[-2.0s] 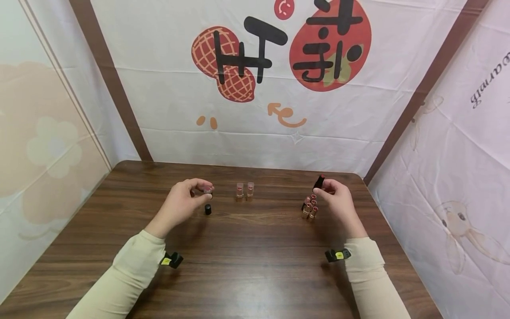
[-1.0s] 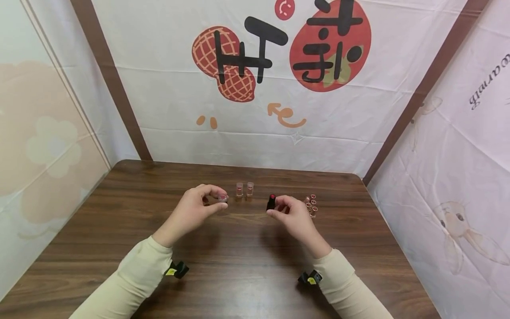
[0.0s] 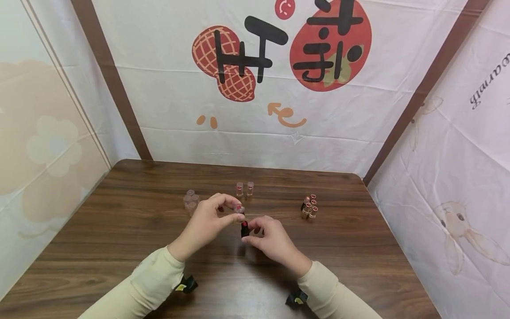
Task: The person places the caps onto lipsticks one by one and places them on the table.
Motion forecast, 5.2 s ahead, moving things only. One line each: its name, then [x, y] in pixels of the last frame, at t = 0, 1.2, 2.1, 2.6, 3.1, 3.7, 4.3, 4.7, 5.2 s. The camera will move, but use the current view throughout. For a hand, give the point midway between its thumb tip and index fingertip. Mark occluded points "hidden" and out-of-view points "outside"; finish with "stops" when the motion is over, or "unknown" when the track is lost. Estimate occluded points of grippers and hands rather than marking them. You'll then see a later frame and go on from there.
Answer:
black lipstick: [245, 229] [245, 229] [244, 228] [246, 226] [258, 206] [265, 183] [263, 184] [260, 190] [260, 191]
clear lipstick cap: [239, 210] [246, 219] [245, 219] [246, 217] [260, 199] [266, 177] [264, 178] [261, 184] [261, 185]
left hand: [232, 213] [239, 222] [238, 224] [238, 221] [231, 213] [202, 194] [175, 186] [172, 194] [175, 197]
right hand: [233, 235] [232, 233] [231, 233] [232, 232] [245, 212] [252, 187] [251, 188] [248, 194] [249, 195]

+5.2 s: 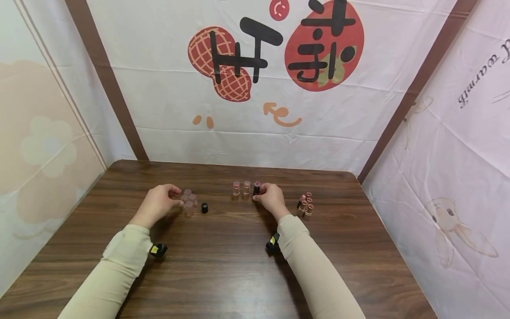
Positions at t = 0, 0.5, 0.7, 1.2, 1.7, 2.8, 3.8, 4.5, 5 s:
gold lipstick: [308, 196] [308, 196] [308, 196] [308, 196] [308, 196] [308, 196] [309, 197] [309, 196] [316, 186]
clear lipstick cap: [183, 199] [183, 199] [184, 199] [184, 198] [185, 198] [184, 197] [187, 191] [195, 193] [196, 193]
clear lipstick cap: [189, 209] [189, 209] [189, 209] [193, 209] [202, 225] stops
left hand: [172, 197] [174, 198] [176, 198] [177, 199] [176, 199] [176, 199] [181, 194] [188, 195] [189, 194]
right hand: [245, 194] [249, 190] [252, 187] [263, 187] [276, 183] [300, 185] [298, 199] [298, 201] [304, 191]

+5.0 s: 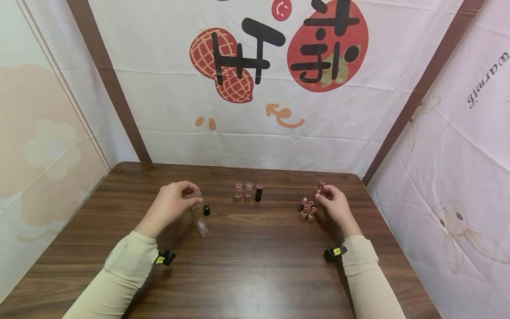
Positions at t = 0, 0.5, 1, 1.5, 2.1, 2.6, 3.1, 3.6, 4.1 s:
gold lipstick: [320, 188] [317, 180] [299, 184] [273, 197] [252, 215] [241, 229] stops
clear lipstick cap: [197, 195] [201, 195] [207, 198] [216, 202] [227, 207] [235, 213] [238, 219] [241, 222] [242, 223]
left hand: [190, 196] [196, 197] [202, 200] [211, 206] [220, 212] [226, 217] [229, 222] [232, 225] [233, 226]
right hand: [308, 193] [303, 185] [284, 189] [261, 205] [240, 222] [229, 234] stops

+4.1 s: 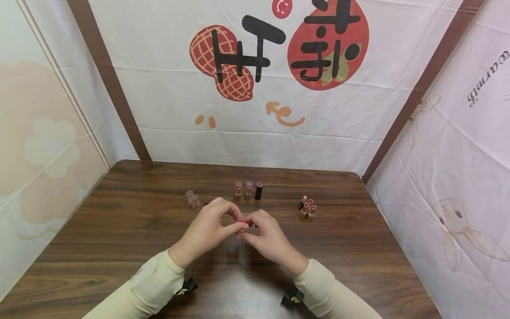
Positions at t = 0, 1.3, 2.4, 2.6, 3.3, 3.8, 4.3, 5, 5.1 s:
gold lipstick: [241, 230] [270, 193] stops
clear lipstick cap: [242, 221] [273, 185] stops
left hand: [234, 224] [221, 213] [207, 208] [201, 206] [195, 210] [199, 217] [192, 224] [197, 226] [197, 226]
right hand: [228, 231] [257, 198] [257, 194] [256, 194] [258, 191] [264, 190] [282, 192] [305, 198] [305, 200]

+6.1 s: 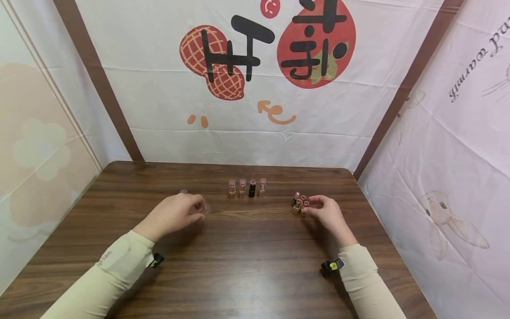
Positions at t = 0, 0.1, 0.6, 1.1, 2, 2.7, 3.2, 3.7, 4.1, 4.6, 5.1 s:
gold lipstick: [304, 206] [304, 206] [304, 206] [305, 206] [308, 181] [281, 189] [263, 202] [244, 219] [240, 224] stops
clear lipstick cap: [204, 209] [204, 206] [206, 196] [206, 192] [203, 190] [206, 192] [212, 196] [222, 201] [230, 207] [235, 214] [238, 215]
left hand: [194, 213] [195, 210] [198, 200] [198, 196] [196, 195] [200, 198] [206, 202] [217, 206] [225, 212] [229, 217] [231, 220]
right hand: [296, 204] [295, 206] [294, 210] [293, 210] [294, 188] [269, 197] [250, 209] [232, 225] [228, 229] stops

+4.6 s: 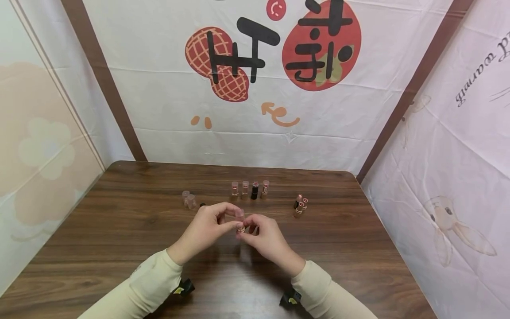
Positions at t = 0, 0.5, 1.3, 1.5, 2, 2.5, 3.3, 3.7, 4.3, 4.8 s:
gold lipstick: [242, 229] [242, 225] [241, 225] [242, 222] [240, 199] [234, 198] [233, 202] stops
clear lipstick cap: [239, 216] [242, 217] [241, 218] [242, 215] [242, 192] [235, 191] [234, 194] stops
left hand: [232, 218] [235, 222] [233, 222] [231, 218] [207, 195] [190, 186] [186, 188] [187, 190] [177, 186] [174, 186]
right hand: [228, 231] [231, 228] [230, 226] [231, 224] [228, 204] [222, 200] [222, 205] [222, 204] [236, 193] [264, 191]

